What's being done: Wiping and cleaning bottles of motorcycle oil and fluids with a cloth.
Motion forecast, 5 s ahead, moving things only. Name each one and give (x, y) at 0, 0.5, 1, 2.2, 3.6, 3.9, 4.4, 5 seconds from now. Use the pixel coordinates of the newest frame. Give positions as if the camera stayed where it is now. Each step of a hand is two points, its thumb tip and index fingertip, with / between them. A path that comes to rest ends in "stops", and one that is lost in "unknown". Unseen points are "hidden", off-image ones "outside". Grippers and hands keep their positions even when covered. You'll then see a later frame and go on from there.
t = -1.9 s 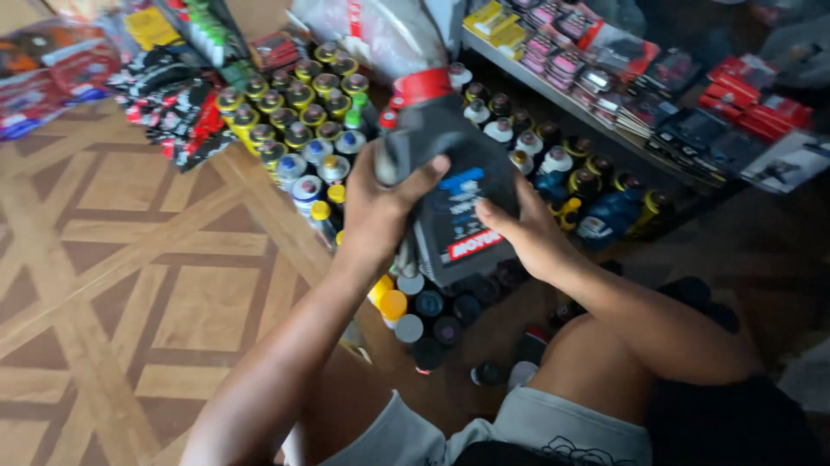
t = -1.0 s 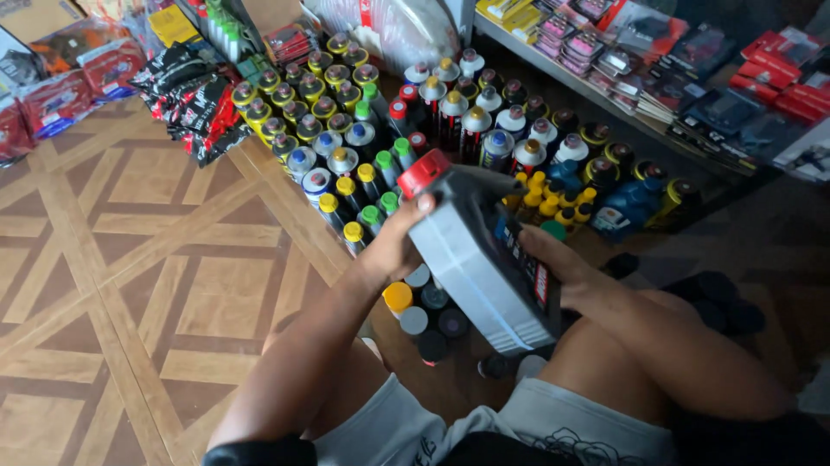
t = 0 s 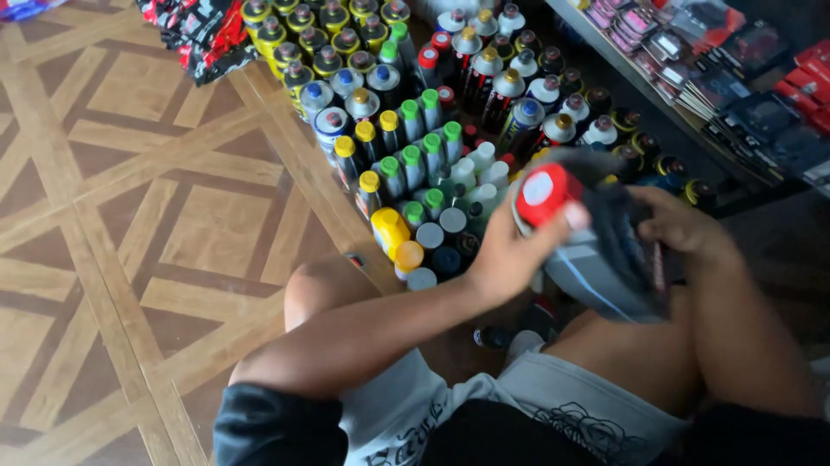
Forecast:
grey Motul oil bottle with red cap: (594, 243) (548, 235) (541, 226) (545, 243) (566, 188) (568, 182) (598, 163) (595, 143)
grey-green cloth: (581, 166) (481, 249) (476, 187) (511, 142) (573, 132) (535, 122) (543, 125) (624, 208)
left hand: (580, 228)/(574, 180) (515, 181)/(499, 196) (519, 180)/(500, 172) (521, 177)/(532, 142) (558, 229)/(591, 201) (555, 170)/(543, 97) (556, 192)/(542, 128) (619, 257)/(616, 162)
right hand: (626, 236)/(594, 207) (556, 237)/(568, 187) (553, 230)/(580, 174) (591, 235)/(548, 195) (601, 190)/(583, 180) (607, 196)/(590, 171) (673, 201)/(609, 177) (606, 231)/(591, 188)

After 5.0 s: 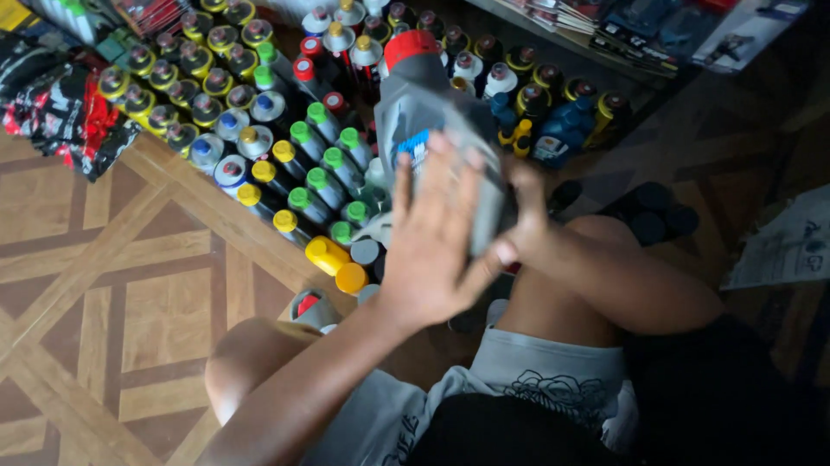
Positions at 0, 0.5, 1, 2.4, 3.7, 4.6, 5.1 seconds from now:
grey Motul oil bottle with red cap: (434, 129) (474, 124) (479, 137) (485, 155) (484, 229) (283, 88) (279, 92)
grey-green cloth: (477, 188) (418, 170) (452, 290) (409, 190) (458, 185) (270, 211) (268, 176)
left hand: (496, 235)/(448, 147) (487, 231)/(415, 140) (405, 185)/(461, 184) (446, 201)/(421, 173) (517, 248)/(447, 180) (200, 121)/(267, 110) (215, 120)/(273, 115)
right hand: (489, 207)/(464, 166) (517, 166)/(486, 139) (455, 227)/(538, 118) (491, 160)/(484, 131) (485, 177)/(448, 190) (370, 99)/(325, 6) (331, 32)/(334, 41)

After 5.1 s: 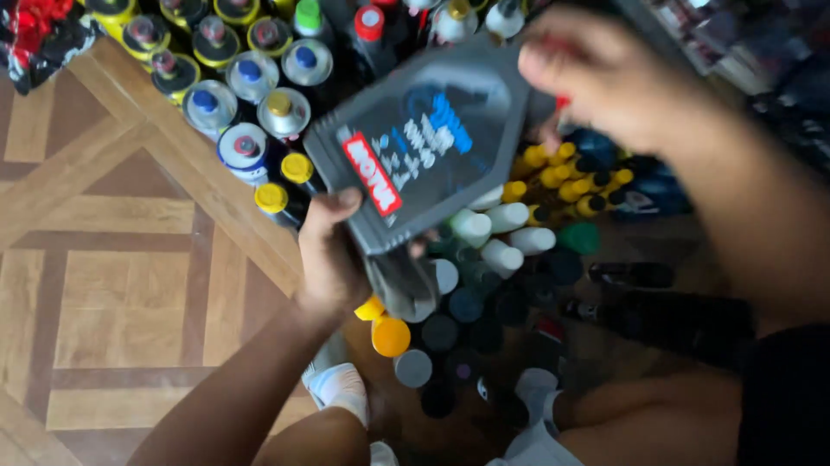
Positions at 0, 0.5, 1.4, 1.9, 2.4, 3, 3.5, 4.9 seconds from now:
grey Motul oil bottle with red cap: (425, 140) (441, 1) (449, 29) (453, 37) (456, 46) (451, 50) (442, 53) (429, 55)
grey-green cloth: (402, 282) (301, 210) (290, 220) (288, 226) (289, 226) (286, 222) (299, 220) (312, 219)
left hand: (336, 190)/(405, 169) (289, 175)/(301, 168) (280, 191)/(290, 190) (277, 200)/(288, 201) (279, 199)/(289, 193) (277, 193)/(290, 193) (287, 191)/(300, 192) (296, 191)/(308, 193)
right hand: (531, 61)/(515, 65) outside (452, 20)/(467, 6) unknown

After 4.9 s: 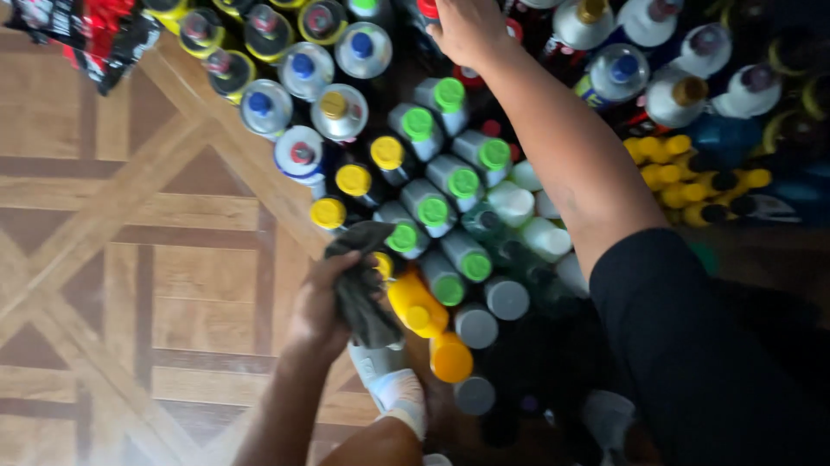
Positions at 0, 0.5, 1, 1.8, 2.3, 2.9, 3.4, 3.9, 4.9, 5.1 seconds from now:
grey Motul oil bottle with red cap: hidden (436, 29) outside outside outside outside outside outside outside outside
grey-green cloth: (363, 285) (355, 293) (348, 285) outside outside outside outside outside outside outside
left hand: (347, 256)/(360, 253) (340, 260)/(353, 250) (318, 273)/(349, 238) outside outside outside outside outside outside outside

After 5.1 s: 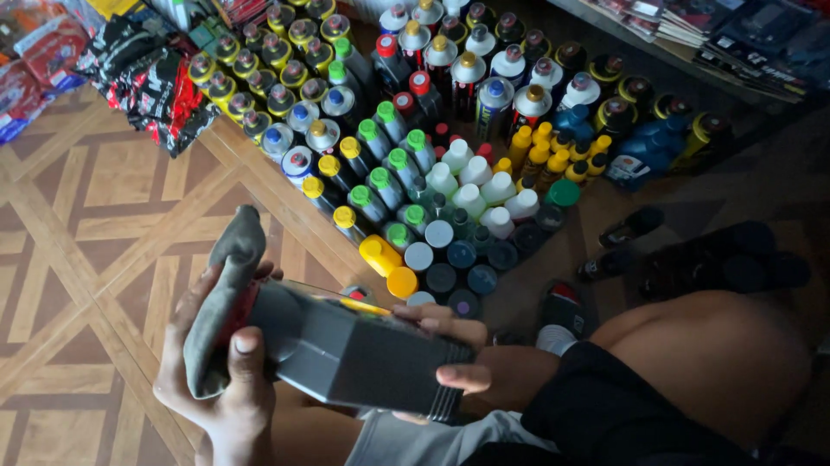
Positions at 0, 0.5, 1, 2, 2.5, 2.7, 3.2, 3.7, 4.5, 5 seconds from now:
grey Motul oil bottle with red cap: (348, 349) (352, 319) (354, 320) (346, 321) (345, 350) (341, 376) (345, 314) (349, 332) (360, 267) (340, 279)
grey-green cloth: (223, 298) (271, 294) (228, 288) (246, 290) (242, 274) (239, 285) (241, 294) (330, 248) (301, 249) (284, 250)
left hand: (250, 331)/(215, 274) (296, 321)/(247, 271) (271, 329)/(218, 270) (291, 317)/(240, 270) (259, 328)/(236, 262) (237, 349)/(230, 282) (288, 348)/(221, 273) (323, 393)/(302, 281) (359, 315)/(345, 277) (326, 303)/(288, 249)
right hand: (384, 401)/(433, 387) (421, 306)/(403, 284) (410, 354)/(451, 291) (403, 293)/(373, 293) (425, 393)/(442, 363) (387, 400)/(434, 407) (402, 283)/(366, 287) (391, 299)/(364, 327) (419, 330)/(453, 272) (355, 310)/(367, 225)

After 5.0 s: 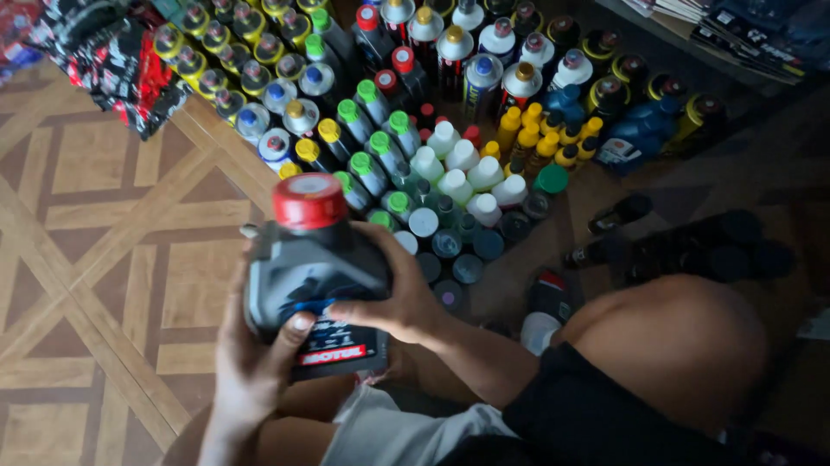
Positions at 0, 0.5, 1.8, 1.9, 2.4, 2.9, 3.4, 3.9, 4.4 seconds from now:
grey Motul oil bottle with red cap: (318, 287) (350, 174) (457, 67) (454, 72) (456, 83) stops
grey-green cloth: (254, 259) (303, 250) (274, 139) (276, 146) (290, 149) (291, 145) stops
left hand: (303, 315)/(260, 256) (296, 183)/(305, 169) (272, 130)/(270, 113) (276, 133)/(275, 120) (293, 136)/(291, 125) (293, 136)/(293, 125) stops
right hand: (334, 321)/(345, 227) (394, 168)/(404, 120) (442, 61)/(461, 31) (443, 66)/(462, 36) (446, 89)/(462, 59) (447, 92)/(457, 62) (449, 86)/(458, 53) (447, 85)/(458, 54) (453, 82)/(455, 69)

